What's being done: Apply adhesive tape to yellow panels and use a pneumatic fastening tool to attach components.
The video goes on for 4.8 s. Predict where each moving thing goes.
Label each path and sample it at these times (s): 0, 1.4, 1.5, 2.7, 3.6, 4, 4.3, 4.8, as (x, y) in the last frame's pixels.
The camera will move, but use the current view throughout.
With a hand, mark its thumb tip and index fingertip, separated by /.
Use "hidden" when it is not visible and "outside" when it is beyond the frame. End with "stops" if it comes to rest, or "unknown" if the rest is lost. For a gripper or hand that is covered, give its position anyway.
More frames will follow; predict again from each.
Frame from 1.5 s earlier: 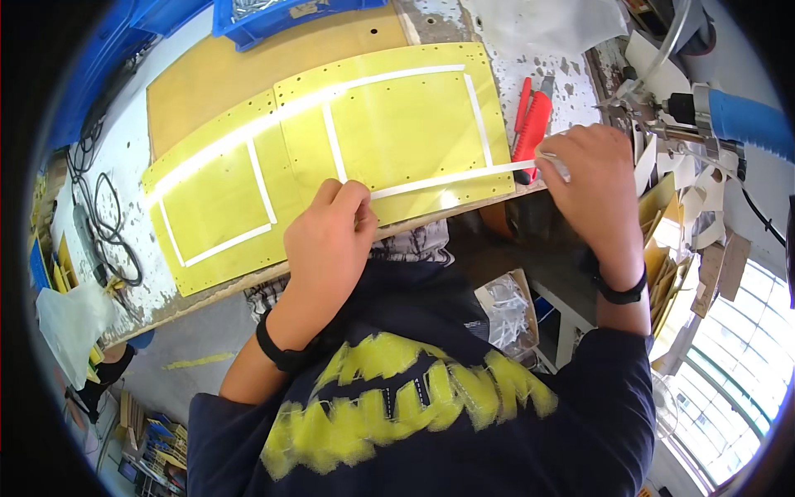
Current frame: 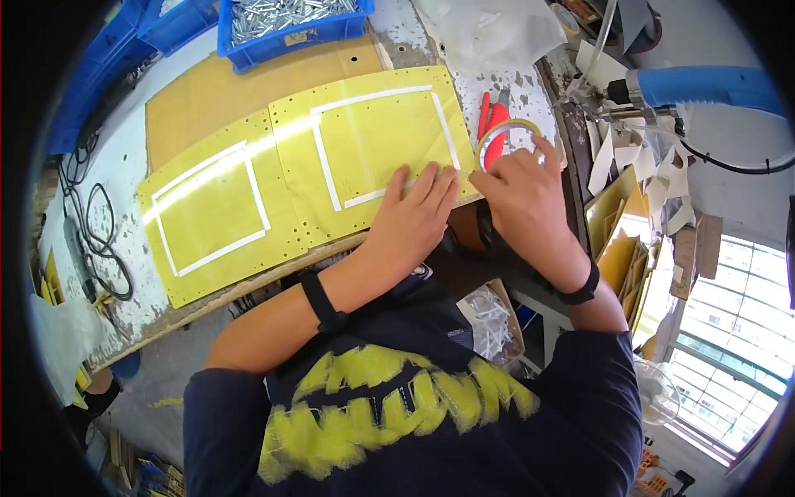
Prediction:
roll of white adhesive tape: (511, 147) (367, 237) (367, 234) (349, 237) (402, 27) outside (382, 4) (382, 4)
left hand: (440, 221)/(452, 181) (322, 228)/(363, 245) (326, 235)/(362, 242) (308, 242)/(309, 246) (287, 231)/(289, 211) (306, 263)/(299, 237) (313, 276)/(310, 268) (318, 274)/(328, 267)
right hand: (494, 185)/(493, 189) (386, 284)/(379, 271) (383, 284)/(375, 268) (371, 277)/(361, 256) (421, 40)/(423, 28) outside (347, 285)/(340, 268) (368, 317)/(367, 301)

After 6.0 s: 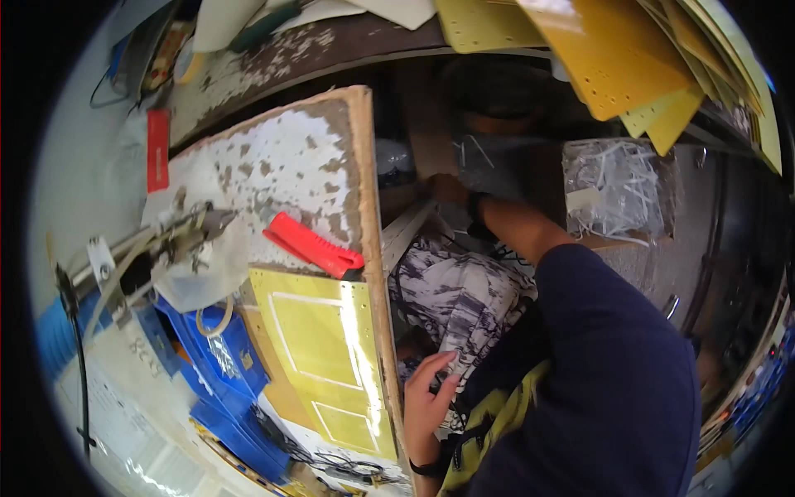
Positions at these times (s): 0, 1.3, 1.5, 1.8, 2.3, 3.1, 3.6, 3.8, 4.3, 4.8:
yellow panel with white tape rectangle: (345, 425) (345, 425) (345, 425) (345, 425) (348, 422) (370, 421) (385, 429) (373, 422) (360, 437) (356, 446)
yellow panel with white tape rectangle: (319, 339) (319, 339) (319, 339) (319, 339) (319, 339) (319, 339) (319, 339) (319, 339) (331, 295) (333, 346)
left hand: (458, 375)/(454, 356) (390, 442)/(393, 434) (371, 452)/(368, 447) (377, 443)/(369, 440) (400, 435)/(373, 442) (428, 448)/(428, 436) (403, 455)/(396, 445) (384, 452)/(378, 441) (356, 454)/(346, 445) (368, 410)/(333, 404)
right hand: (432, 189)/(435, 191) (428, 315)/(432, 300) (357, 341)/(351, 320) (338, 377)/(324, 363) (320, 379)/(293, 372) (352, 401)/(322, 392) (378, 428)/(357, 412) (294, 358)/(276, 332) (369, 275)/(353, 255) (413, 351)/(389, 327)

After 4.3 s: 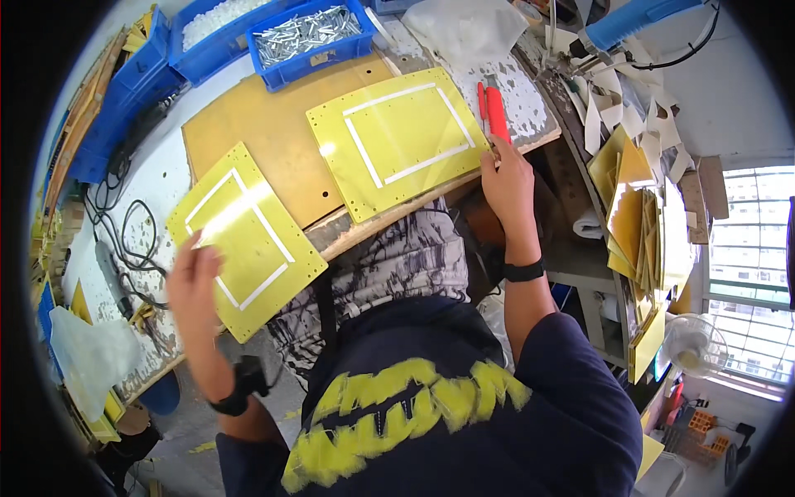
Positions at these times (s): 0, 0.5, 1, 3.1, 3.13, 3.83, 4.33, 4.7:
yellow panel with white tape rectangle: (241, 239) (230, 239) (235, 241) (258, 203) (258, 203) (251, 201) stops
yellow panel with white tape rectangle: (405, 133) (380, 146) (382, 143) (398, 204) (397, 204) (390, 185) (371, 147) (366, 142)
left hand: (209, 251)/(204, 231) (328, 213)/(294, 172) (221, 266)/(203, 247) (230, 260)/(213, 243) (232, 260)/(214, 243) (270, 296)/(248, 266) (273, 292)/(248, 265) (271, 290)/(248, 272)
right hand: (488, 155)/(493, 141) (456, 210)/(465, 182) (393, 118)/(394, 76) (457, 210)/(464, 172) (456, 210)/(462, 172) (452, 238)/(447, 210) (438, 199)/(433, 167) (431, 197)/(435, 143)

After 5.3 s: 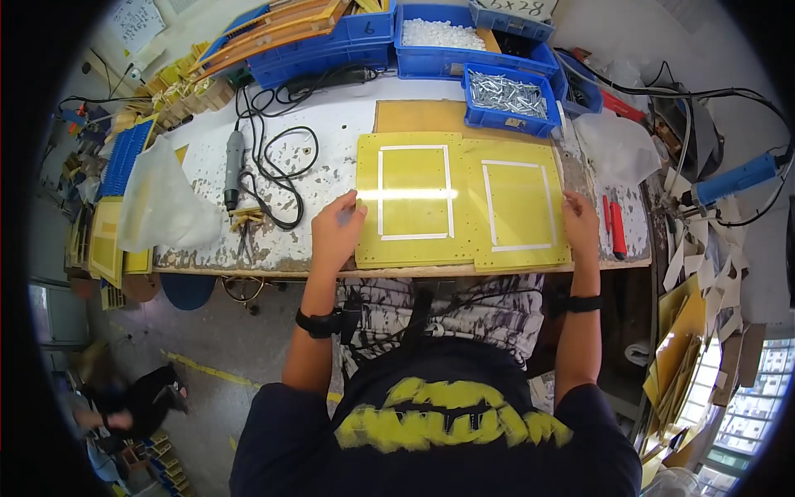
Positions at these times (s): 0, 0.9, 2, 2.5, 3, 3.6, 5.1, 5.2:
left hand: (363, 212)/(351, 195) (391, 268)/(380, 234) (372, 194)/(361, 170) (496, 159)/(489, 140) (494, 155)/(483, 138) (365, 200)/(351, 182) (371, 194)/(359, 173) (370, 194)/(358, 174)
right hand: (565, 202)/(567, 192) (423, 147)/(413, 133) (555, 242)/(566, 216) (532, 270)/(543, 241) (530, 268)/(541, 247) (537, 262)/(557, 231) (534, 259)/(551, 239) (533, 259)/(549, 239)

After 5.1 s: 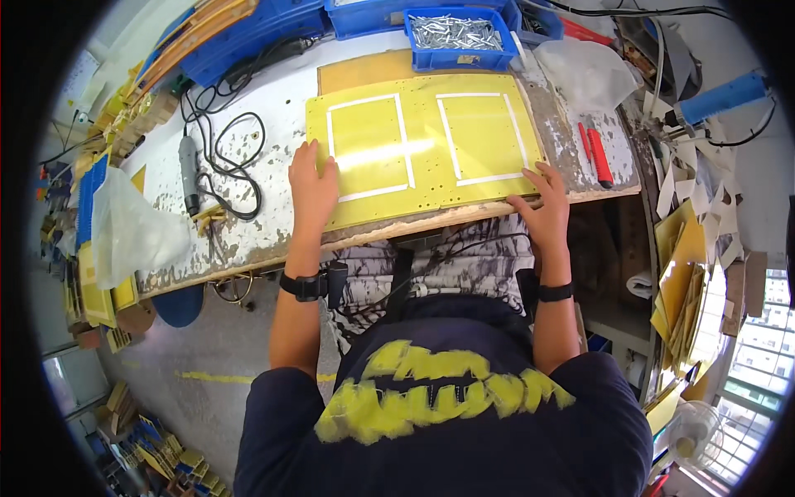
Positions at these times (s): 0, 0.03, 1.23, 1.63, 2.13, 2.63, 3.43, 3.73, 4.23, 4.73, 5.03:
left hand: (329, 160)/(313, 142) (327, 160)/(311, 143) (343, 330)/(350, 332) (317, 312)/(317, 308) (349, 255)/(347, 245) (301, 252)/(299, 241) (403, 219)/(391, 187) (414, 214)/(404, 184) (384, 201)/(369, 173) (358, 226)/(341, 201) (455, 211)/(453, 187)
right hand: (514, 198)/(529, 174) (513, 198)/(527, 174) (509, 261)/(504, 261) (526, 258)/(518, 257) (536, 263)/(528, 261) (557, 306)/(557, 302) (492, 206)/(492, 172) (494, 206)/(492, 173) (493, 199)/(490, 175) (535, 168)/(536, 148) (558, 184)/(555, 172)

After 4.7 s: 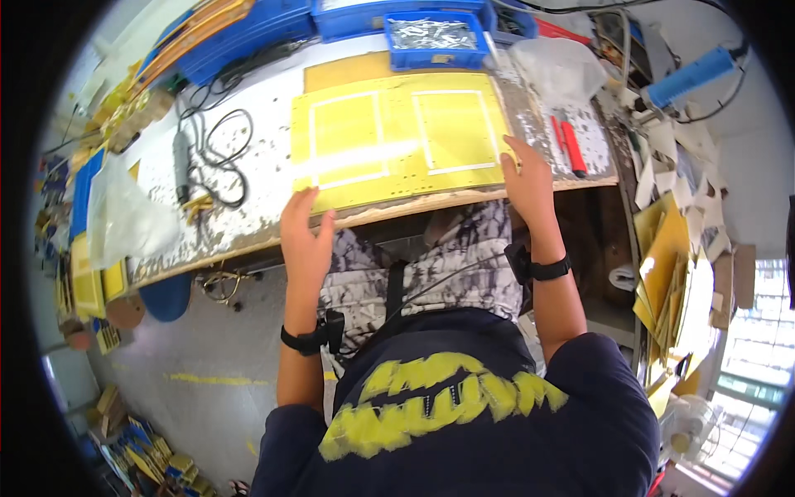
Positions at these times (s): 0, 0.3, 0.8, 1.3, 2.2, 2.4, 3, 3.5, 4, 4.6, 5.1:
yellow panel with white tape rectangle: (347, 138) (347, 138) (347, 138) (347, 138) (347, 138) (347, 138) (347, 138) (347, 138) (346, 140) (328, 148) (242, 128)
yellow panel with white tape rectangle: (456, 129) (456, 129) (456, 129) (455, 132) (457, 113) (458, 117) (492, 137) (469, 159) stops
left hand: (333, 216)/(318, 191) (426, 201)/(424, 178) (423, 195)/(426, 178) (425, 194)/(427, 178) (421, 193)/(421, 174) (423, 193)/(422, 172) (412, 183)/(410, 165) (361, 201)/(354, 177) (326, 214)/(305, 194) (321, 210)/(312, 182) (223, 182)/(225, 166)
right hand: (504, 158)/(505, 139) (530, 175)/(528, 165) (524, 175)/(524, 161) (528, 176)/(525, 163) (506, 157)/(498, 146) (480, 154)/(479, 144) (506, 194)/(488, 173) (459, 235)/(449, 200) (419, 187)/(414, 168) (404, 177)/(385, 161) (465, 218)/(451, 207)

